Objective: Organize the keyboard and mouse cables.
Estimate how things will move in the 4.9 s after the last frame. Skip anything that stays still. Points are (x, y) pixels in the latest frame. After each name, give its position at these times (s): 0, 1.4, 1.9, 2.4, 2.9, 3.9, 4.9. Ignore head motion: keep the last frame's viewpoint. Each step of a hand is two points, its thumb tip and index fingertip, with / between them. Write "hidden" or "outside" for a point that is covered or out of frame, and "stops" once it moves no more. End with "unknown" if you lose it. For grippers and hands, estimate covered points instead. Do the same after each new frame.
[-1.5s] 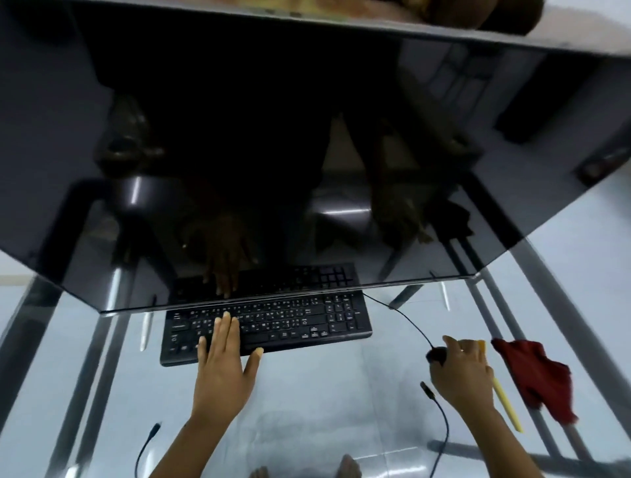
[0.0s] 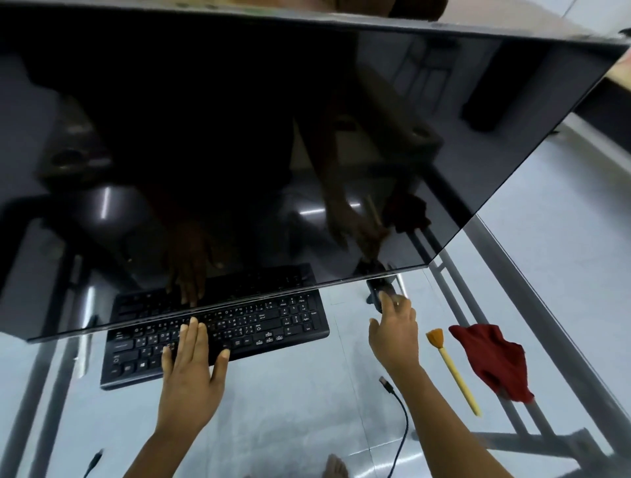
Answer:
black USB cable: (405, 430) outside (183, 454) hidden hidden hidden (233, 388)
left hand: (226, 353)/(202, 327) (165, 330)/(182, 355) unknown
right hand: (371, 319)/(383, 294) (169, 345)/(183, 366) (242, 322)/(222, 352) (161, 252)/(141, 246) (117, 361)/(81, 349) unknown

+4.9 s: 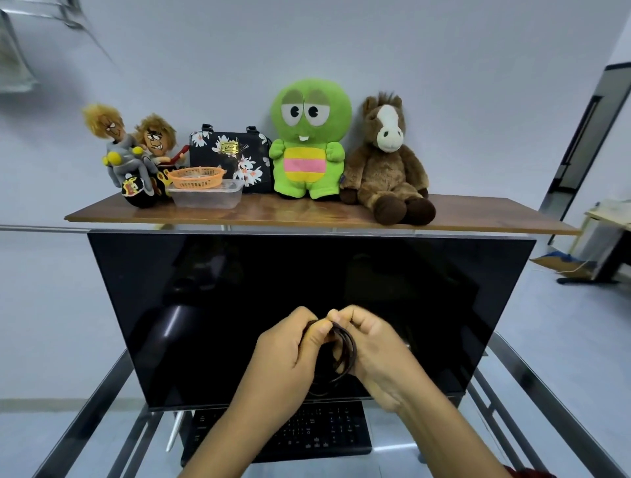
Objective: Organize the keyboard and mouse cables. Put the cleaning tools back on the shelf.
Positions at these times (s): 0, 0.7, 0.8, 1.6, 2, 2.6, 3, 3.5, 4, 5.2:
black USB cable: (333, 353) (369, 374) (385, 389) (389, 425) (385, 424) (388, 423) (388, 423) (388, 423) hidden hidden
yellow-handled brush: hidden hidden hidden outside outside outside outside (573, 373) (548, 204) (456, 218)
dark red cloth: (532, 473) (532, 473) (532, 473) (532, 473) (532, 473) outside outside (618, 348) (594, 203) (494, 211)
left hand: (328, 319)/(329, 341) (356, 369)/(367, 388) (367, 384)/(379, 401) (368, 431)/(373, 429) (369, 422)/(372, 428) (500, 476)/outside (493, 462)/(484, 464) (556, 343)/(551, 354) (533, 187)/(529, 204) (449, 214)/(446, 218)
right hand: (328, 313)/(321, 330) (375, 347)/(372, 368) (389, 366)/(390, 386) (402, 426)/(398, 419) (401, 430)/(395, 412) outside (540, 467)/(543, 466) (602, 320)/(604, 315) (576, 166)/(581, 161) (468, 209)/(461, 207)

